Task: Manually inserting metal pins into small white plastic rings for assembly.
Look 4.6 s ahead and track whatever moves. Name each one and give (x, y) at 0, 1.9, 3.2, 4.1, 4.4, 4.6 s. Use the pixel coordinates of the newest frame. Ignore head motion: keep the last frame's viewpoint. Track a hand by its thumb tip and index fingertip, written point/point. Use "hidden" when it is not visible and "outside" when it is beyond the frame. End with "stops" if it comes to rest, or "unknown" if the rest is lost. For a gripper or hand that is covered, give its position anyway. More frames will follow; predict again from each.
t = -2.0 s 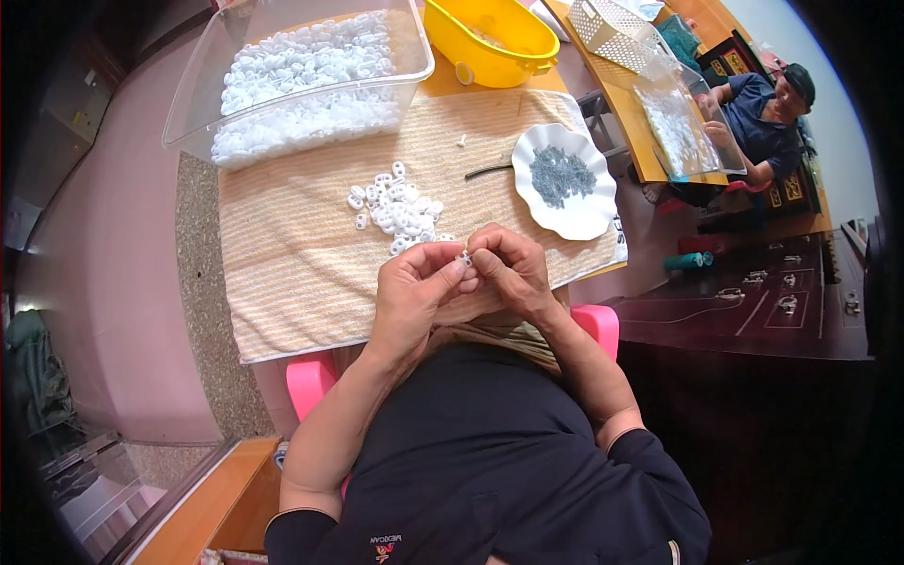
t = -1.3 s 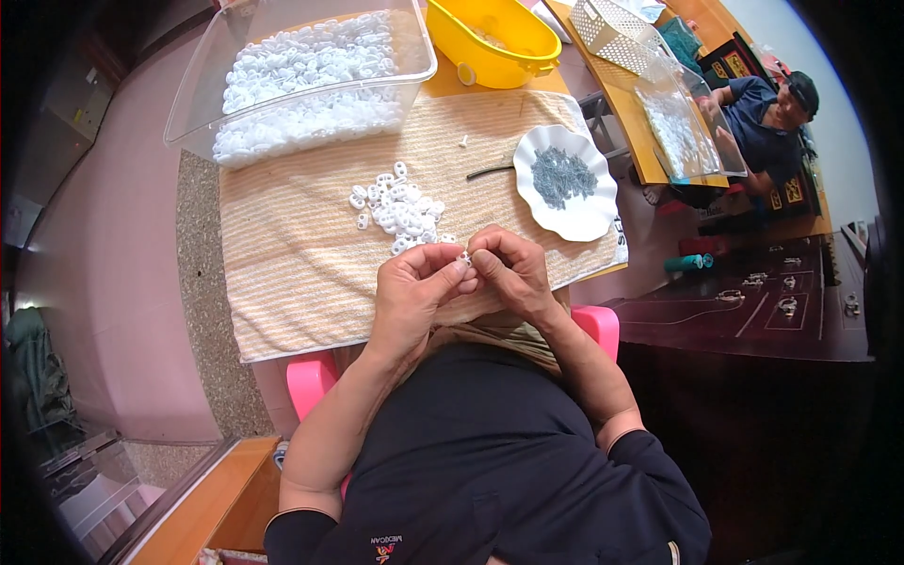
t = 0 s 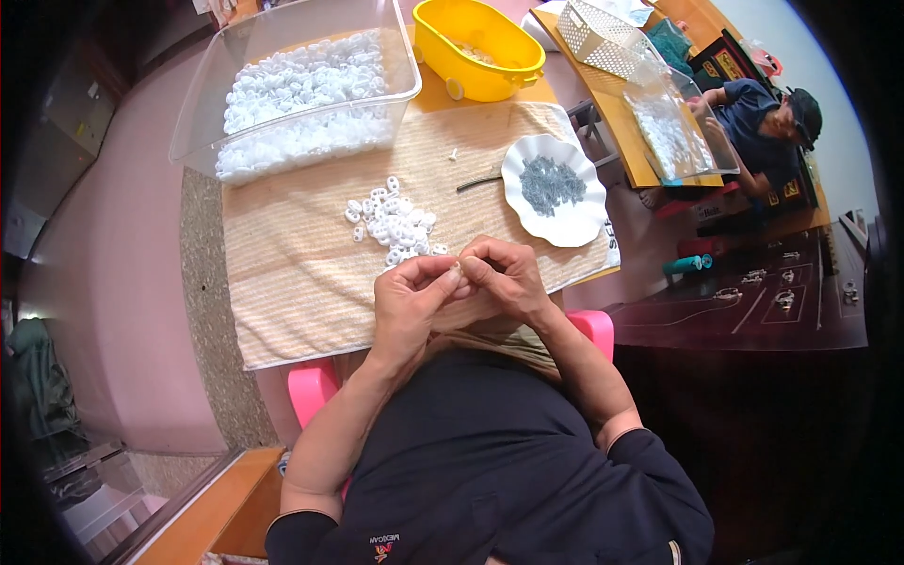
small white plastic ring insert: (456, 266) hidden (412, 239) (426, 248) (430, 252) (432, 253)
right hand: (466, 261)/(463, 269) (449, 232)/(442, 217) (450, 240)/(444, 222) (453, 255)/(444, 230) stops

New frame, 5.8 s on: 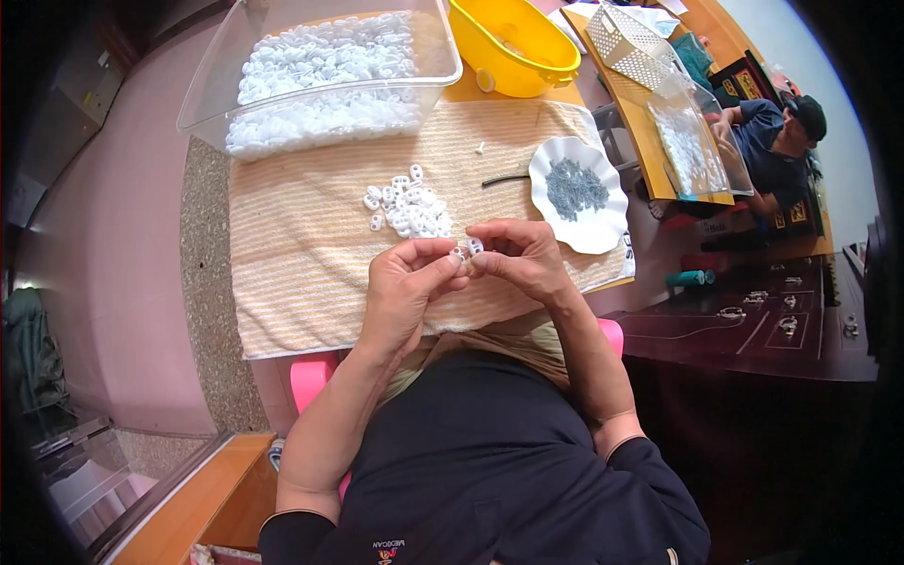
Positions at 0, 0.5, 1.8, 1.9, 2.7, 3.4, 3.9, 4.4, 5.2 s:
white oval two-hole plastic shell: (475, 246) (473, 248) (477, 259) (477, 259) (481, 269) (479, 275) (476, 266) (561, 139) hidden
right hand: (478, 258)/(468, 232) (477, 262)/(466, 234) (479, 272)/(467, 246) (480, 272)/(468, 247) (484, 288)/(473, 256) (479, 296)/(470, 263) (476, 287)/(468, 253) (555, 155)/(561, 125) (571, 103)/(568, 99)

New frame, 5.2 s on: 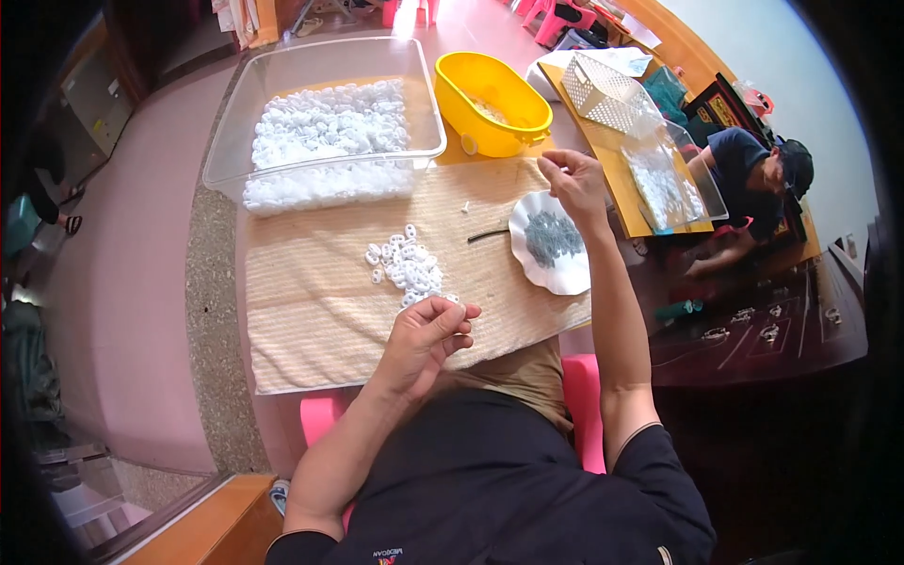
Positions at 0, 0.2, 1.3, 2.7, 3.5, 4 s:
small white plastic ring insert: hidden hidden hidden (449, 293) (465, 316) (457, 296)
left hand: (456, 308)/(458, 314) (454, 304)/(460, 314) (406, 280)/(419, 293) (443, 296)/(443, 290) (455, 307)/(454, 302) (450, 302)/(452, 283)
right hand: (543, 160)/(542, 156) (536, 197)/(535, 193) (491, 298)/(489, 288) (461, 295)/(461, 288) (467, 303)/(460, 302) (524, 261)/(521, 257)

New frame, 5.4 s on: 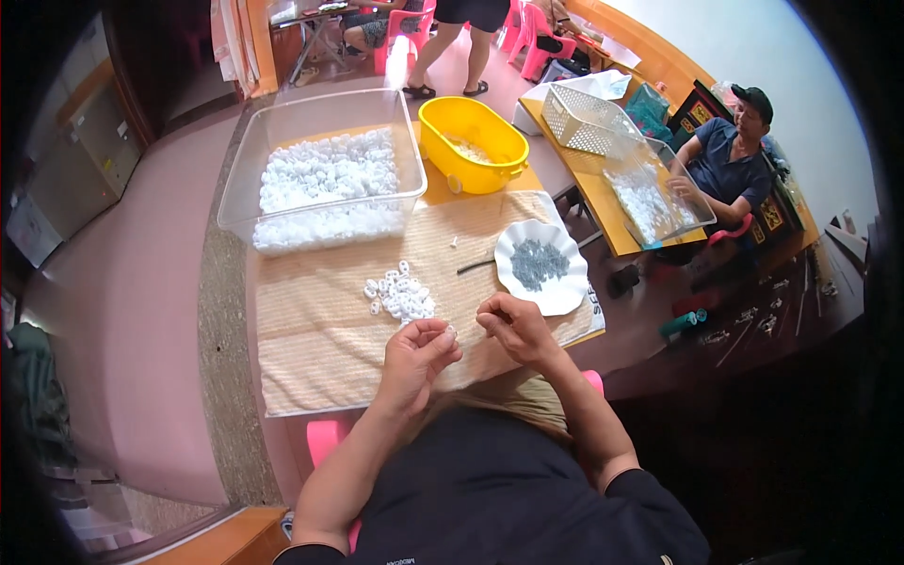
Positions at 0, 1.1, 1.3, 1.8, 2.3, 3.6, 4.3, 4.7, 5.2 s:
right hand: (480, 320)/(482, 317) (465, 335)/(462, 335) (466, 331)/(462, 333) (464, 335)/(462, 335) (469, 326)/(463, 327) (468, 331)/(465, 331) (464, 333)/(462, 336) (467, 330)/(461, 334) (470, 329)/(462, 325)

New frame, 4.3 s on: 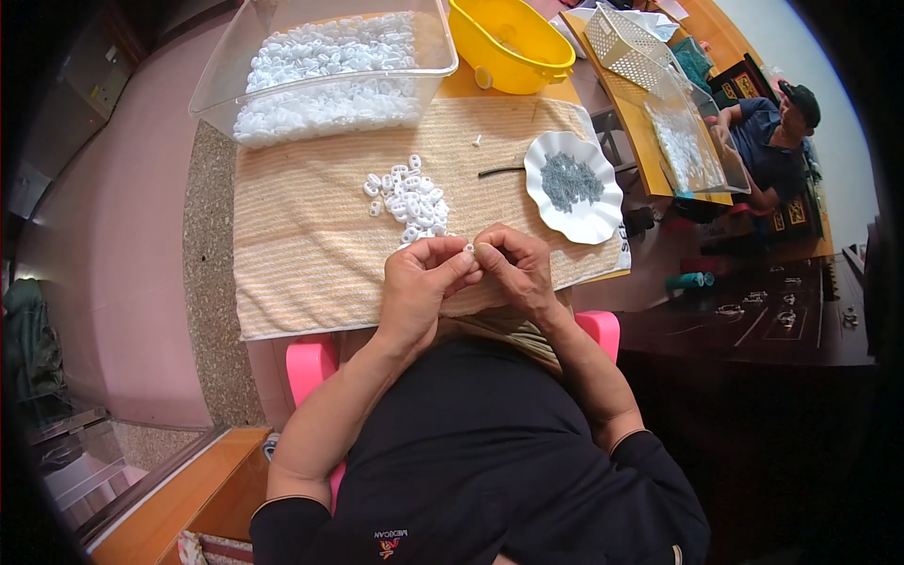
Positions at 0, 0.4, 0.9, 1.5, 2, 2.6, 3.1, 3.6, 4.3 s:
small white plastic ring insert: (469, 250) (471, 247) (470, 246) (469, 248) (467, 246) (432, 217) (422, 212) (421, 211) hidden
left hand: (467, 255)/(466, 245) (468, 254)/(467, 243) (466, 251)/(466, 241) (467, 253)/(465, 245) (462, 251)/(462, 241) (423, 224)/(421, 212) (414, 220)/(411, 207) (410, 218)/(408, 207) unknown
right hand: (479, 250)/(476, 253) (485, 246)/(476, 251) (488, 245)/(478, 240) (483, 250)/(477, 246) (483, 248)/(476, 244) (474, 256)/(469, 244) (463, 249)/(457, 235) (456, 226)/(445, 210) (457, 225)/(458, 220)

